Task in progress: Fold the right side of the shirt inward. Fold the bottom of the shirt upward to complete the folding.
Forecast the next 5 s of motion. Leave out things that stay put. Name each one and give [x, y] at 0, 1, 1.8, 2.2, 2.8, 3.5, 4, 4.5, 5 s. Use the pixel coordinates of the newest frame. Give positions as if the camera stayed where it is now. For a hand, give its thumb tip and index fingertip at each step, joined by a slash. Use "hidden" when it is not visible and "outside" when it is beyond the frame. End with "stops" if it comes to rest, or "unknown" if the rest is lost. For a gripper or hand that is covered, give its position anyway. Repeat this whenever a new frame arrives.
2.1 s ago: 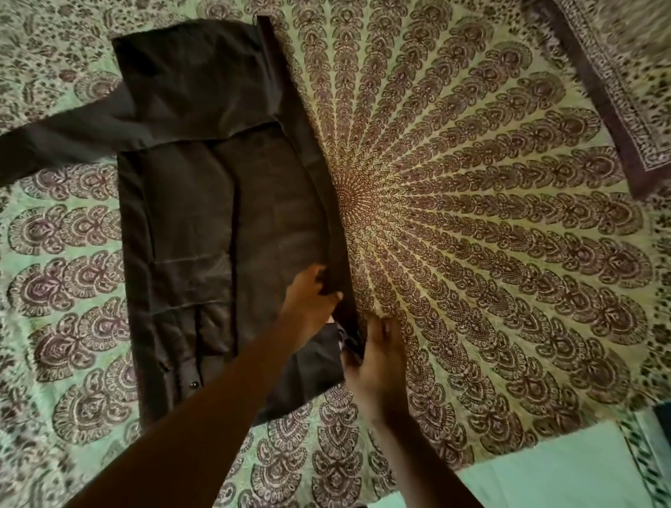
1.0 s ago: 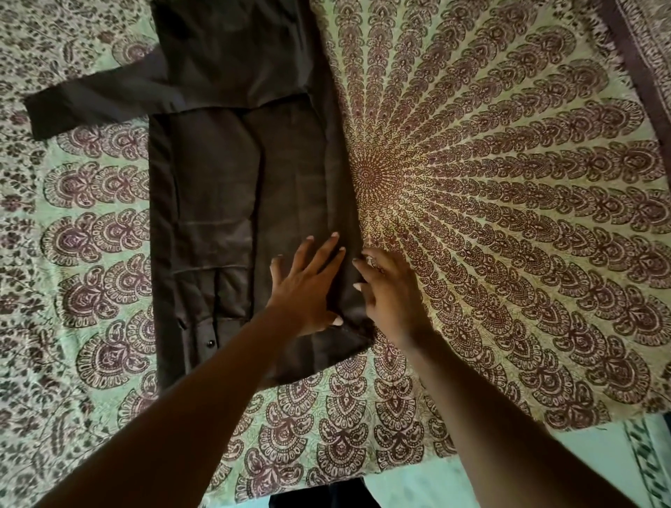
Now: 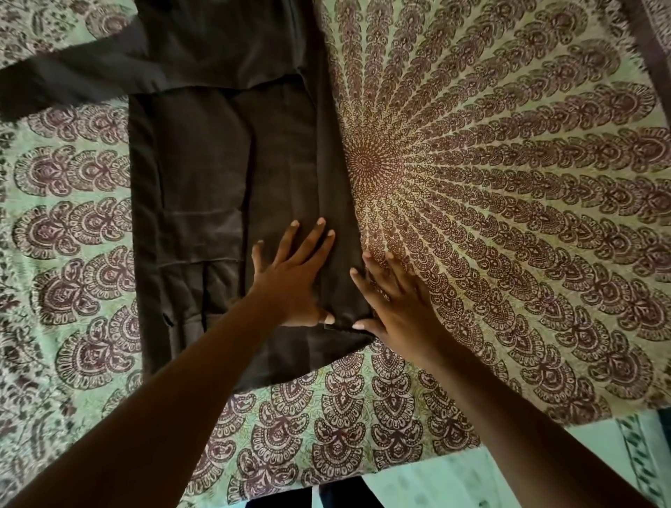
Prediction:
dark brown button-up shirt: [243, 176] [233, 164] [219, 140] [239, 152] [228, 144] [245, 158] [241, 175] stops
left hand: [337, 322]/[331, 229] [151, 132]/[139, 110] [58, 27]/[48, 25] [67, 65]/[54, 67] [211, 109]/[190, 52] [261, 260]/[282, 248] [269, 280]/[274, 251] [275, 302]/[271, 253] [264, 233]/[259, 219]
right hand: [355, 323]/[356, 267] [238, 117]/[243, 99] [176, 71]/[180, 66] [194, 83]/[191, 78] [251, 12]/[220, 48] [323, 150]/[329, 152] [311, 226]/[323, 215] [328, 253]/[337, 228] [324, 184]/[343, 179]

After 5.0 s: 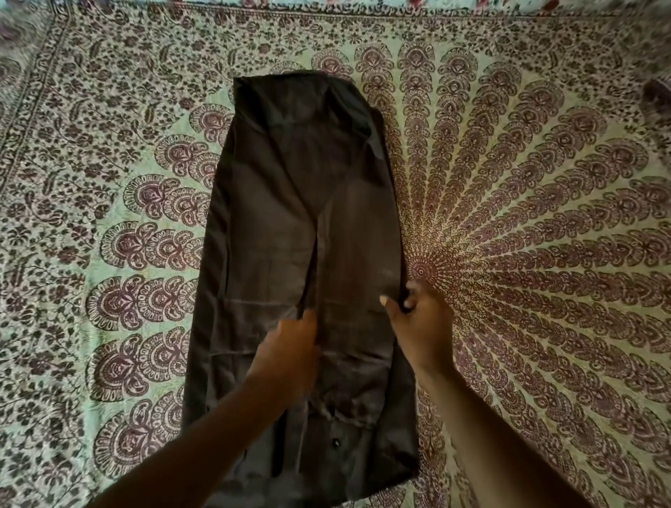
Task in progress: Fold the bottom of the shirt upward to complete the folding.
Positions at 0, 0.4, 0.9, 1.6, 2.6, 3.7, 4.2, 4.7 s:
dark brown button-up shirt: [304, 272] [308, 255] [306, 249] [307, 244] [307, 244] [306, 262] [306, 266] [308, 272]
left hand: [319, 340]/[315, 322] [339, 209]/[329, 186] [334, 208]/[326, 193] [351, 110]/[348, 116] [368, 114]/[362, 98] [329, 203]/[325, 188] [333, 342]/[317, 311] [371, 386]/[347, 354]
right hand: [384, 297]/[402, 292] [377, 185]/[396, 175] [363, 93]/[371, 113] [372, 113]/[376, 101] [371, 167]/[384, 155] [380, 275]/[412, 229] [377, 359]/[402, 306] [392, 367]/[398, 381]

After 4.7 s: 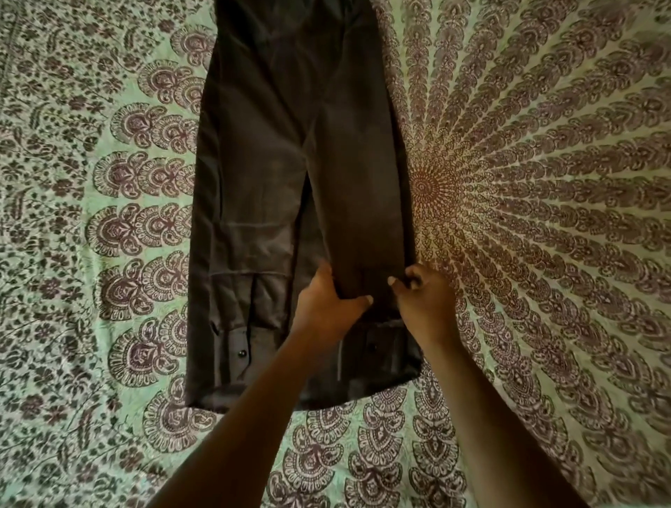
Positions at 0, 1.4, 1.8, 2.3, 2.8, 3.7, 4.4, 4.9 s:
dark brown button-up shirt: [302, 189] [294, 193] [295, 193] [295, 195] [302, 209] [297, 191] [294, 192] [292, 200]
left hand: [369, 296]/[345, 269] [291, 309]/[269, 302] [290, 307]/[278, 316] [303, 265]/[293, 263] [301, 141]/[315, 137] [336, 322]/[332, 240] [200, 401]/[242, 330] [181, 384]/[238, 329]
right hand: [390, 279]/[397, 291] [370, 296]/[392, 271] [362, 275]/[380, 253] [371, 257]/[386, 257] [379, 158]/[387, 145] [356, 321]/[365, 283] [435, 365]/[379, 325] [419, 347]/[376, 341]

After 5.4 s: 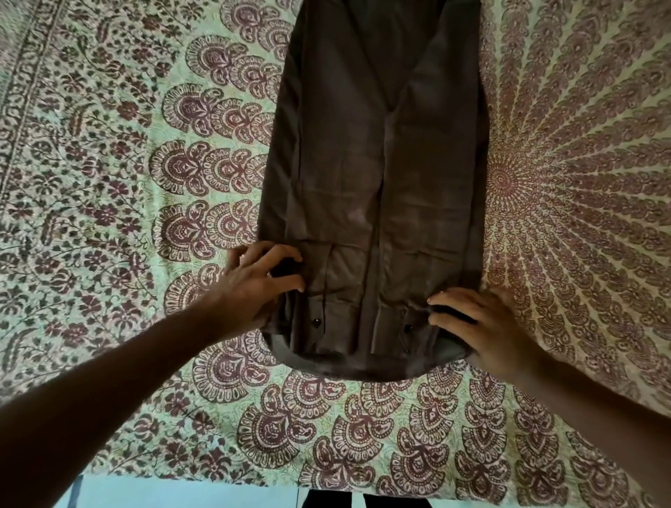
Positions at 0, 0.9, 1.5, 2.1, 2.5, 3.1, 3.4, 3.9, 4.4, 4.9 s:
dark brown button-up shirt: [377, 173] [379, 104] [385, 82] [384, 87] [383, 88] [390, 50] outside [396, 3] outside [396, 4]
left hand: [269, 313]/[300, 291] [321, 94]/[314, 87] [363, 124]/[360, 82] [334, 139]/[335, 101] [270, 156]/[297, 119] [284, 106]/[302, 113] outside outside outside outside
right hand: [461, 351]/[434, 319] [458, 102]/[469, 102] [405, 126]/[417, 98] [431, 157]/[456, 121] [474, 166]/[476, 124] [482, 156]/[475, 145] [537, 2]/outside outside outside outside

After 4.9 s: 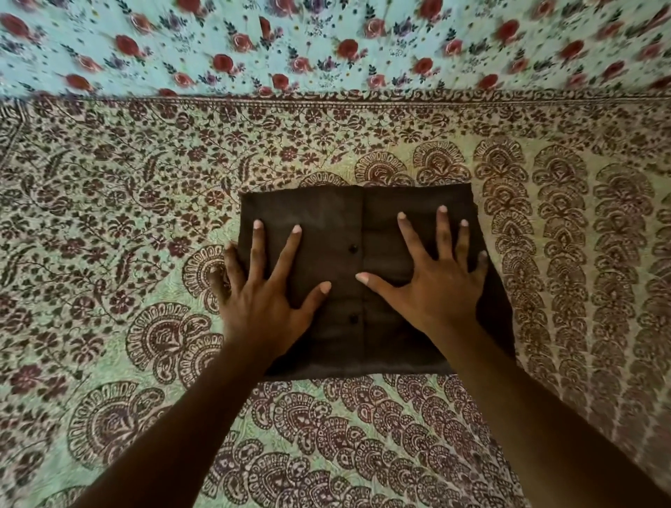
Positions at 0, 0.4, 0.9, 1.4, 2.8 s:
dark brown button-up shirt: [365, 281] [363, 280] [384, 280] [318, 292] hidden
left hand: [327, 284]/[293, 231] [316, 299]/[231, 272] [318, 351]/[346, 295] [210, 332]/[250, 326] unknown
right hand: [364, 275]/[405, 216] [371, 253]/[403, 210] [274, 248]/[314, 250] [281, 287]/[279, 239] unknown

